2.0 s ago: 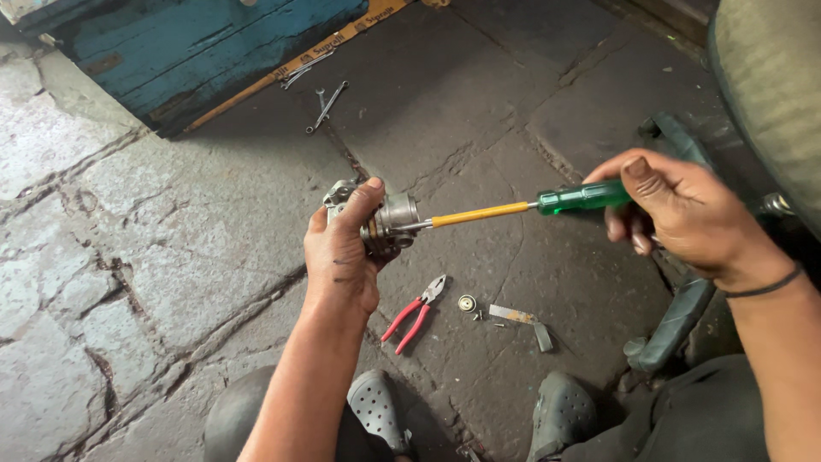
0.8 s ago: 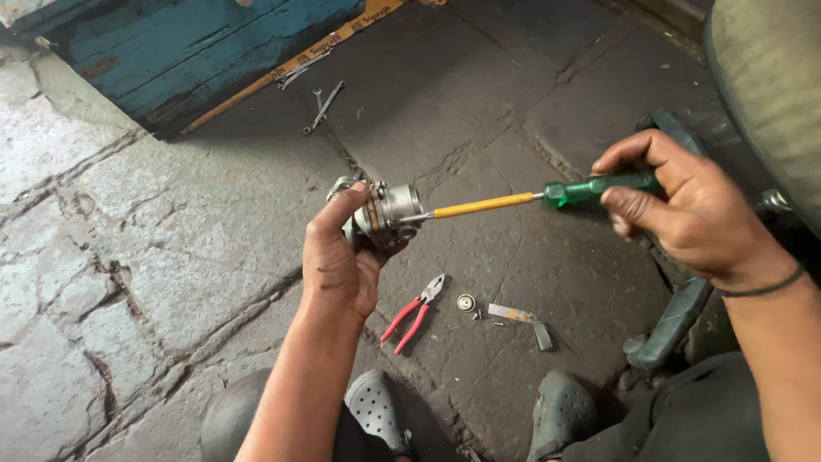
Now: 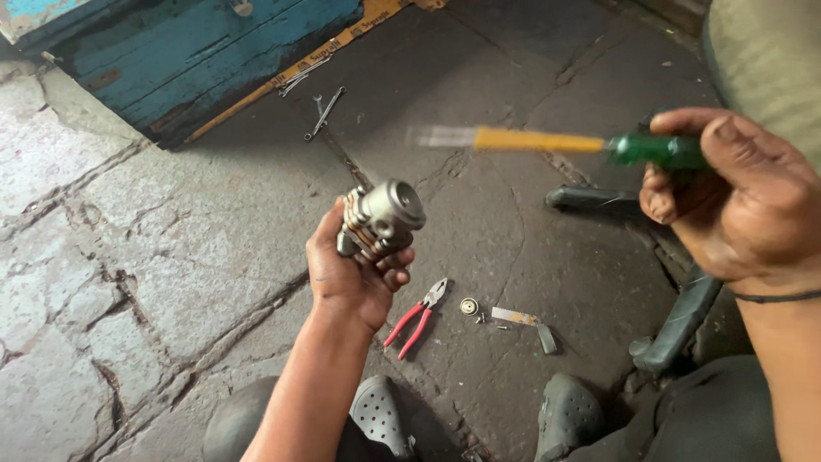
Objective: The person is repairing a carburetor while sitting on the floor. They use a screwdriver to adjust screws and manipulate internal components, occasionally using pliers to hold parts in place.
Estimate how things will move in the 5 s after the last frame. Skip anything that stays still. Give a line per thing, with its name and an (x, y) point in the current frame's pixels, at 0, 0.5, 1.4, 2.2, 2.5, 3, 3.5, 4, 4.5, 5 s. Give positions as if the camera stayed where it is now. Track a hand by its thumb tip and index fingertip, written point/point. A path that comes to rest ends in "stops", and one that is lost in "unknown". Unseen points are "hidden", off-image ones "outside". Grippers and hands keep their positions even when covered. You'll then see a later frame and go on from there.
metal carburetor body: (380, 221) (426, 247) (425, 246) (433, 244) (435, 245) (434, 242) (427, 253) (437, 251) (439, 253) (469, 281)
green and yellow screwdriver: (584, 144) (533, 170) (514, 270) (504, 298) (496, 305) (494, 312) (512, 296) (495, 303) (501, 310) (517, 197)
left hand: (338, 202)/(386, 212) (396, 218)/(433, 251) (396, 206)/(422, 219) (399, 207)/(434, 231) (401, 212)/(430, 238) (391, 211)/(424, 236) (380, 207)/(433, 228) (396, 209)/(448, 233) (397, 213)/(440, 232) (443, 233)/(455, 249)
right hand: (721, 119)/(668, 137) (509, 272)/(488, 226) (507, 291)/(512, 299) (505, 323)/(516, 315) (505, 326)/(511, 313) (499, 330)/(509, 325) (510, 324)/(518, 318) (497, 328)/(508, 323) (499, 333)/(508, 340) (520, 237)/(525, 241)

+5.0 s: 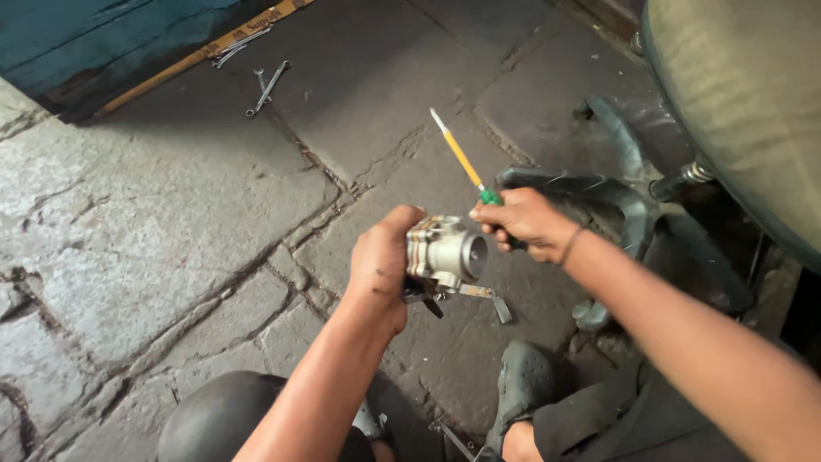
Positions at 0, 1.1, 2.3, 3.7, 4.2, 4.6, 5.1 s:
metal carburetor body: (441, 255) (445, 277) (447, 285) (453, 285) (444, 281) (443, 283) (436, 275)
green and yellow screwdriver: (473, 177) (454, 175) (450, 163) (488, 162) (487, 138) (472, 144) (449, 163)
small metal screw: hidden hidden (463, 224) (457, 228) (450, 221) (450, 217) (450, 212)
left hand: (415, 211)/(425, 227) (438, 227)/(442, 223) (448, 225)/(454, 230) (450, 233)/(448, 228) (439, 222)/(445, 223) (447, 220)/(455, 224) (439, 207)/(443, 223)
right hand: (477, 215)/(482, 218) (478, 236)/(464, 228) (475, 225)/(460, 202) (471, 213)/(471, 202) (460, 212)/(468, 195) (455, 217)/(463, 201) (456, 219)/(449, 209)

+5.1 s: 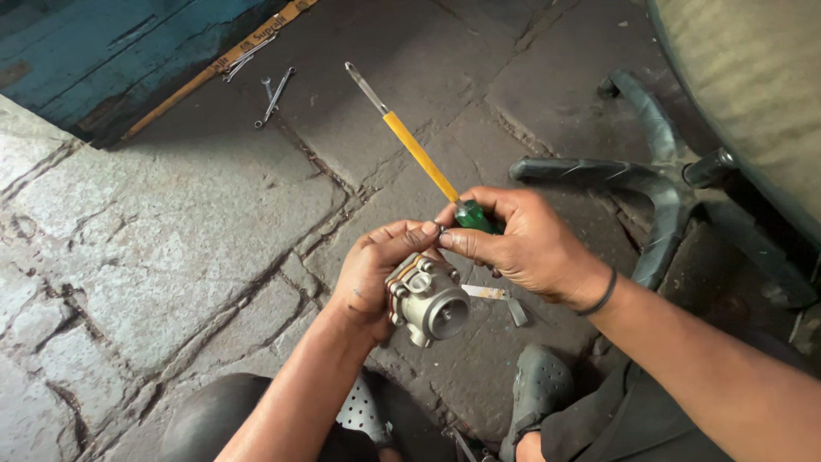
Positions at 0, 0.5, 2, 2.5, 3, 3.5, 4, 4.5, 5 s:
metal carburetor body: (426, 298) (408, 242) (384, 199) (385, 211) (393, 194) (387, 184) (403, 176) (414, 187) (412, 194)
green and yellow screwdriver: (436, 177) (485, 149) (498, 123) (492, 148) (487, 141) (495, 120) (443, 117) (451, 124) (426, 146)
small metal screw: (440, 230) (464, 212) (465, 183) (457, 196) (448, 196) (454, 180) (436, 186) (447, 181) (428, 195)
left hand: (428, 225)/(433, 241) (372, 207)/(412, 223) (390, 233)/(374, 160) (378, 242)/(393, 161) (399, 219)/(367, 150) (414, 211)/(355, 168) (417, 207)/(380, 165) (401, 200)/(388, 174) (383, 195)/(392, 175)
right hand: (445, 238)/(438, 226) (478, 213)/(472, 209) (485, 183)/(473, 180) (477, 193)/(464, 191) (468, 194)/(459, 190) (473, 180)/(467, 175) (449, 191)/(451, 171) (449, 188)/(455, 167) (438, 208)/(440, 180)

